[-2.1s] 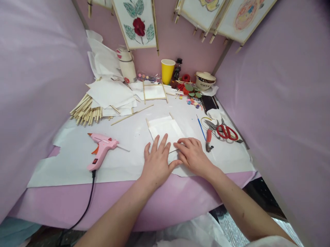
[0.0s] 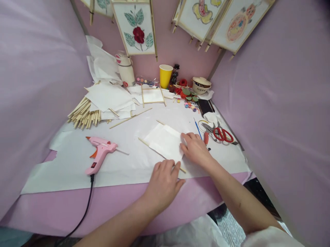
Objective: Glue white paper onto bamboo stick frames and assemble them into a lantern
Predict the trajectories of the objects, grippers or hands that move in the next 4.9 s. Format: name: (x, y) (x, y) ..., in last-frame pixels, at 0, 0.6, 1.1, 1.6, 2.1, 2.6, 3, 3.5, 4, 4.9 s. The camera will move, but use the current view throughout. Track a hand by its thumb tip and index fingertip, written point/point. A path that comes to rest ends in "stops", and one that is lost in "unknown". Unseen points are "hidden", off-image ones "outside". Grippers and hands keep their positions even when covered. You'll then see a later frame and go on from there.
pink hot glue gun: (102, 150) (102, 150) (102, 150) (102, 150) (102, 150) (102, 150) (101, 149) (195, 158) (199, 167) (190, 172)
left hand: (182, 180)/(180, 163) (155, 153)/(152, 140) (162, 158)/(164, 156) (163, 160)/(167, 157) (164, 161)/(166, 156) (126, 158)/(123, 150) (100, 160)/(95, 169) (188, 178)/(187, 179) (159, 143)/(163, 138) (160, 145)/(164, 138)
right hand: (183, 143)/(179, 136) (184, 144)/(183, 137) (172, 137)/(166, 134) (164, 137)/(158, 132) (177, 134)/(170, 130) (175, 135)/(167, 132) (188, 138)/(181, 133) (187, 172)/(179, 160) (194, 175)/(186, 172) unknown

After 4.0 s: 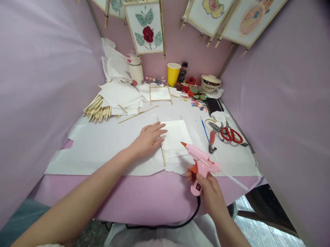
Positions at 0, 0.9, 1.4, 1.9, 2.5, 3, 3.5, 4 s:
pink hot glue gun: (202, 164) (191, 168) (186, 171) (188, 174) (194, 174) (199, 173) (203, 172) (210, 167)

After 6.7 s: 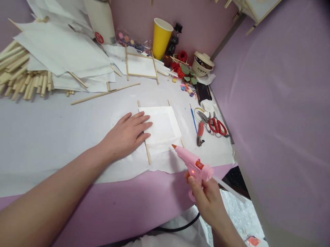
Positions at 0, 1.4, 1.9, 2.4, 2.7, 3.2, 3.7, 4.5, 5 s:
pink hot glue gun: (196, 167) (182, 170) (188, 167) (195, 163) (197, 161) (199, 160) (187, 161) stops
right hand: (190, 178)/(187, 180) (179, 180)/(180, 187) (183, 176)/(184, 186) (190, 169)/(191, 182) (191, 167)/(194, 182) (192, 167)/(187, 172) (181, 168)/(178, 167) (182, 170)/(181, 167) (182, 168)/(181, 167)

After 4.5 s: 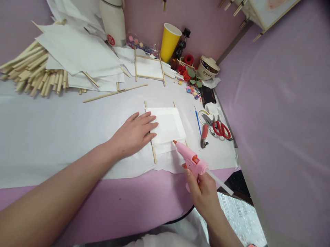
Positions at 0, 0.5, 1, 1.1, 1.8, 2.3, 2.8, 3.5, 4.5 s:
pink hot glue gun: (193, 163) (192, 161) (200, 157) (200, 156) (119, 135) (78, 141) stops
left hand: (155, 133)/(158, 126) (155, 133)/(159, 126) (155, 131)/(156, 120) (163, 147)/(162, 139) (114, 172)/(118, 166) (81, 163)/(72, 152) (156, 128)/(144, 117) (157, 132)/(161, 129) (159, 137)/(159, 133)
right hand: (187, 171)/(185, 167) (187, 168)/(185, 168) (204, 164)/(183, 163) (205, 163)/(182, 162) (190, 180)/(183, 166) (197, 165)/(192, 156) (190, 134)/(187, 122) (175, 163)/(167, 149) (181, 159)/(176, 149)

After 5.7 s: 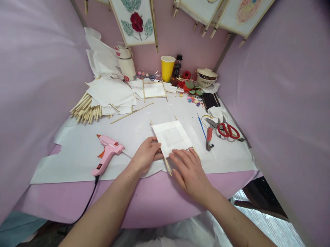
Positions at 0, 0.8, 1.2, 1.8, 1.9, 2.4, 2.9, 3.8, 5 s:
bamboo stick frame with white paper: (172, 137) (173, 139) (171, 137) (171, 136) (171, 136) (168, 135) (167, 132) (169, 132) (169, 132)
left hand: (162, 144)/(163, 139) (160, 144)/(159, 135) (157, 141)/(154, 131) (179, 173)/(171, 148) (179, 173)/(171, 148) (178, 171)/(171, 147) (176, 169)/(170, 145) (179, 171)/(180, 152) (174, 143)/(167, 124)
right hand: (174, 168)/(169, 156) (188, 165)/(182, 153) (186, 159)/(184, 146) (183, 161)/(180, 146) (187, 157)/(183, 144) (188, 142)/(187, 139) (182, 135)/(185, 137) (186, 141)/(185, 126) (171, 134)/(170, 125)

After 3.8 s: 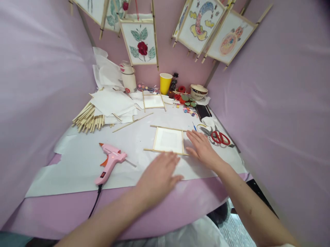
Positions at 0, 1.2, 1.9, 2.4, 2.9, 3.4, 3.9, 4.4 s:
left hand: (181, 175)/(181, 158) (174, 150)/(167, 133) (168, 153)/(163, 138) (164, 147)/(158, 138) (169, 150)/(162, 139) (167, 147)/(160, 140) (161, 146)/(157, 135) (171, 163)/(164, 144)
right hand: (185, 148)/(184, 134) (171, 142)/(169, 134) (181, 144)/(177, 141) (178, 149)/(183, 144) (170, 147)/(177, 142) (170, 147)/(176, 143) (174, 146)/(180, 142) (176, 158)/(179, 147)

